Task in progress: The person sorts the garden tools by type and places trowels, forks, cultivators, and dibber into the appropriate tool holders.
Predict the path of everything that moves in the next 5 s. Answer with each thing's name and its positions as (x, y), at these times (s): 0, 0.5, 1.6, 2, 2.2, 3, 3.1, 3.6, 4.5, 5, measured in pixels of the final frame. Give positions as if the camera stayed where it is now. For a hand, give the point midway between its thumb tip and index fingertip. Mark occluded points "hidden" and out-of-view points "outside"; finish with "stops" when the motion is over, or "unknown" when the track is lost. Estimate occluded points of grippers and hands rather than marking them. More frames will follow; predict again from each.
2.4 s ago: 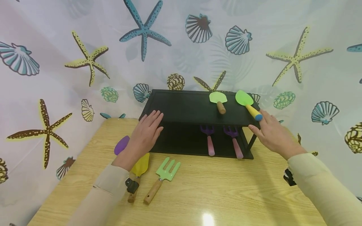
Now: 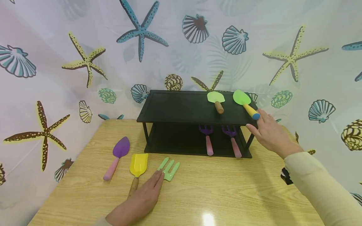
green garden fork with wooden handle: (163, 176) (163, 175) (172, 151) (175, 143) (177, 141) (181, 137) stops
left hand: (163, 179) (163, 180) (172, 155) (177, 146) (179, 143) (184, 140) (184, 140) (187, 139) (179, 137) (167, 138)

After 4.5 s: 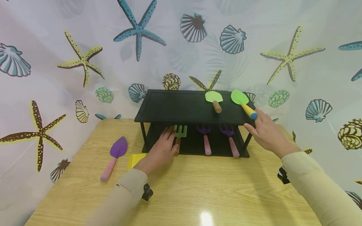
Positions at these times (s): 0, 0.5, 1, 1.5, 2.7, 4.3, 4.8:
yellow shovel with wooden handle: (133, 168) (133, 168) (133, 168) (133, 168) (133, 174) (124, 156) (119, 141)
left hand: (177, 136) (165, 138) (152, 151) (144, 167) (140, 178) (127, 171) (125, 148)

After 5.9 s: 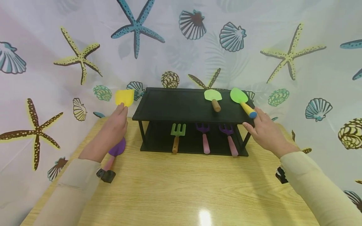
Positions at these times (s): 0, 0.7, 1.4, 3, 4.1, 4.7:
yellow shovel with wooden handle: (123, 107) (149, 101) (169, 101) hidden (189, 102) (189, 102)
left hand: (130, 113) (149, 113) (174, 108) unknown

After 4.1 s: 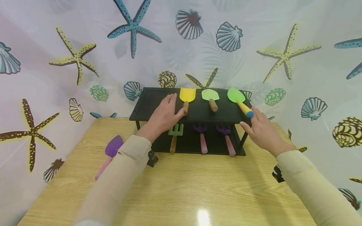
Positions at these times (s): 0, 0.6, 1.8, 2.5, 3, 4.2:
left hand: (181, 102) (160, 102) (124, 126) (121, 149) (121, 159) (115, 156)

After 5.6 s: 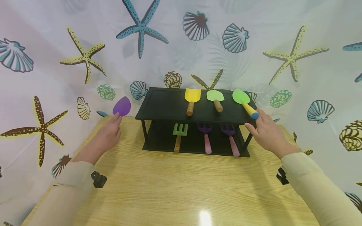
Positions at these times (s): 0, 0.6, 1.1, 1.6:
purple trowel with pink handle: (118, 116) (135, 101) (149, 98) hidden
left hand: (124, 121) (139, 109) (152, 107) unknown

